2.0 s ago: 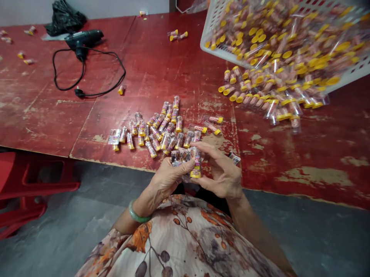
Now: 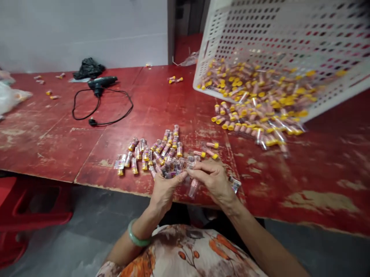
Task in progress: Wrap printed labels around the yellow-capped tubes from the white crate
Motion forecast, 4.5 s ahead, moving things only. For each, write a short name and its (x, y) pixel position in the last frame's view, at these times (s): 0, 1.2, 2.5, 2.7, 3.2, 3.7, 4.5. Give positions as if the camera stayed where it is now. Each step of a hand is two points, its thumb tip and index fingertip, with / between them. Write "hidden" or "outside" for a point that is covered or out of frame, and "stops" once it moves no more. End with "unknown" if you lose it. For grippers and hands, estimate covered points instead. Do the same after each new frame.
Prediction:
stack of printed labels: (175, 165) (182, 175) (182, 184) (182, 184) (178, 185) (175, 180) hidden
yellow-capped tube: (194, 187) (226, 203) (198, 187) (197, 187) (192, 183) (188, 177) hidden
left hand: (188, 172)/(184, 164) (192, 172)/(190, 167) (200, 189)/(196, 182) (200, 190)/(195, 183) (196, 189)/(191, 181) (191, 184)/(187, 181) unknown
right hand: (188, 170)/(190, 177) (212, 202)/(222, 201) (205, 197)/(199, 190) (204, 198)/(199, 190) (198, 196)/(195, 192) (192, 194)/(186, 193) (213, 153)/(213, 153)

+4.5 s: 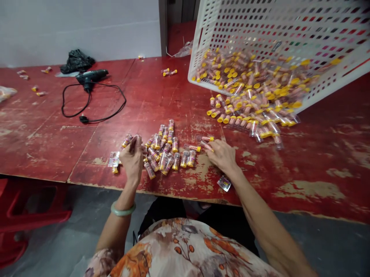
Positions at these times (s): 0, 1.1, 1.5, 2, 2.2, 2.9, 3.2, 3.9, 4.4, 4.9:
stack of printed labels: hidden (174, 174) (174, 174) (176, 175) (178, 176) (173, 176) (175, 181) (140, 184) (108, 181) (161, 180)
yellow-capped tube: (206, 146) (209, 182) (216, 179) (216, 197) (213, 195) (191, 187) (189, 182) (151, 176) (142, 174) (142, 174)
yellow-capped tube: (195, 148) (195, 148) (195, 148) (195, 148) (195, 148) (195, 148) (195, 148) (195, 148) (195, 144) (193, 187)
right hand: (208, 147)/(207, 147) (198, 186)/(203, 171) (211, 180)/(208, 170) (221, 202)/(224, 194) (215, 201)/(221, 195) (197, 200)/(197, 189) (199, 193)/(195, 190) (199, 173)/(195, 170) (197, 146)/(197, 146) (184, 190)/(188, 189)

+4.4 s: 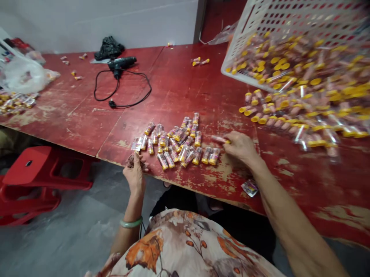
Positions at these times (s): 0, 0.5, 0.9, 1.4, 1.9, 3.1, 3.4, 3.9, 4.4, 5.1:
stack of printed labels: (131, 161) (183, 169) (185, 170) (189, 170) (186, 172) (184, 171) (184, 172) (184, 172) (186, 173) (191, 178)
yellow-capped tube: (221, 140) (218, 182) (219, 183) (221, 199) (216, 194) (213, 193) (212, 193) (213, 195) (213, 195) (207, 185)
left hand: (139, 153)/(143, 156) (199, 175)/(192, 170) (200, 176)/(194, 168) (201, 172)/(196, 168) (196, 168)/(194, 166) (195, 166)/(193, 165) (196, 169)/(194, 169) (197, 171)/(194, 170) (203, 180)/(197, 174) (209, 188)/(205, 182)
right hand: (223, 143)/(222, 143) (207, 183)/(211, 183) (206, 186)/(211, 181) (208, 199)/(210, 186) (209, 195)/(215, 183) (211, 199)/(211, 191) (207, 197)/(211, 188) (207, 197)/(211, 187) (206, 194)/(215, 186) (209, 196)/(213, 186)

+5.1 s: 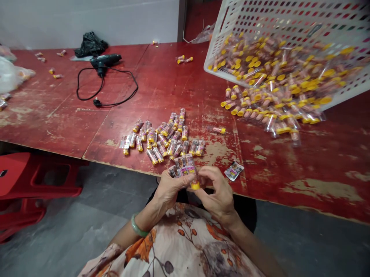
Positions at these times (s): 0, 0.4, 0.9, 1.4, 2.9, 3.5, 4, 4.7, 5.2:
stack of printed labels: (178, 168) (180, 172) (163, 167) (122, 161) (175, 169) (169, 167) (170, 167) (169, 167) (167, 171)
yellow-capped tube: (193, 173) (193, 172) (175, 164) (126, 154) (139, 153) stops
yellow-capped tube: (219, 130) (219, 130) (219, 130) (215, 130) (211, 190) (197, 187) (197, 183) (187, 174) (181, 173)
left hand: (195, 175)/(191, 171) (199, 181)/(196, 175) (178, 171)/(176, 167) (126, 155)/(131, 162) (184, 170)/(180, 163) (180, 166)/(174, 156) (182, 164)/(178, 159) (184, 168)/(180, 164) (183, 174)/(179, 168)
right hand: (195, 183)/(198, 173) (196, 179)/(196, 165) (210, 164)/(208, 161) (214, 129)/(215, 130) (209, 186)/(203, 171) (201, 191)/(198, 182) (196, 186)/(197, 180) (194, 185)/(193, 172) (189, 180)/(184, 180)

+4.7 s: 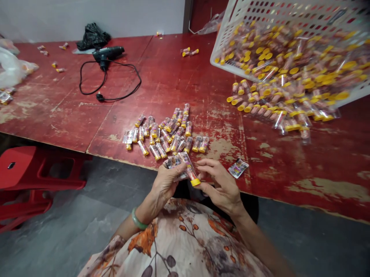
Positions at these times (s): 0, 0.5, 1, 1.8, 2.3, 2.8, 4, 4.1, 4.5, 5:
stack of printed labels: (173, 162) (171, 167) (151, 168) (127, 158) (136, 159) (152, 160) (158, 158) (158, 157) (146, 140) (192, 148)
yellow-capped tube: (143, 148) (143, 148) (143, 148) (141, 147) (148, 162) (168, 167) (175, 162) (173, 161) (155, 140) (151, 143)
yellow-capped tube: (191, 170) (184, 169) (161, 165) (139, 151) stops
yellow-capped tube: hidden hidden hidden hidden hidden hidden hidden hidden (268, 111) (270, 136)
left hand: (188, 164)/(184, 160) (187, 170)/(182, 164) (163, 168)/(162, 165) (130, 152)/(133, 154) (146, 159)/(148, 154) (164, 157)/(165, 154) (172, 156)/(170, 153) (173, 155)/(171, 152) (152, 138)/(151, 137) (199, 141)/(200, 144)
right hand: (198, 181)/(198, 169) (193, 176)/(188, 176) (170, 173)/(162, 172) (147, 150)/(145, 148) (162, 171)/(153, 163) (179, 174)/(173, 168) (183, 172)/(177, 167) (181, 171)/(175, 165) (256, 118)/(252, 117) (265, 125)/(264, 125)

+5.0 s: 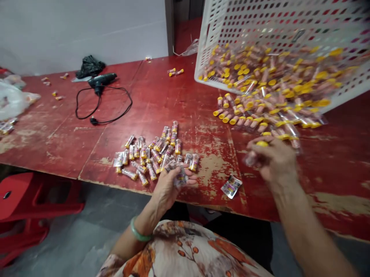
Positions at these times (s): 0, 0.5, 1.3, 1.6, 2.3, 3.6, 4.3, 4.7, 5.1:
stack of printed labels: (176, 172) (187, 175) (184, 179) (184, 178) (180, 177) (179, 184) (182, 186) (173, 187) (155, 175)
yellow-capped tube: (256, 152) (219, 195) (224, 201) (221, 201) (211, 200) (196, 181) (196, 183) (182, 185) (175, 174)
left hand: (182, 165)/(185, 166) (202, 181)/(198, 175) (198, 175)/(194, 175) (192, 173)/(190, 173) (195, 174)/(190, 169) (197, 186)/(196, 183) (202, 192)/(200, 186) (189, 189)/(183, 192) (167, 173)/(162, 169)
right hand: (249, 142)/(249, 141) (207, 180)/(206, 186) (221, 204)/(230, 197) (218, 202)/(230, 200) (209, 204)/(218, 203) (206, 193)/(201, 188) (208, 196)/(203, 193) (248, 158)/(244, 159) (285, 138)/(298, 130)

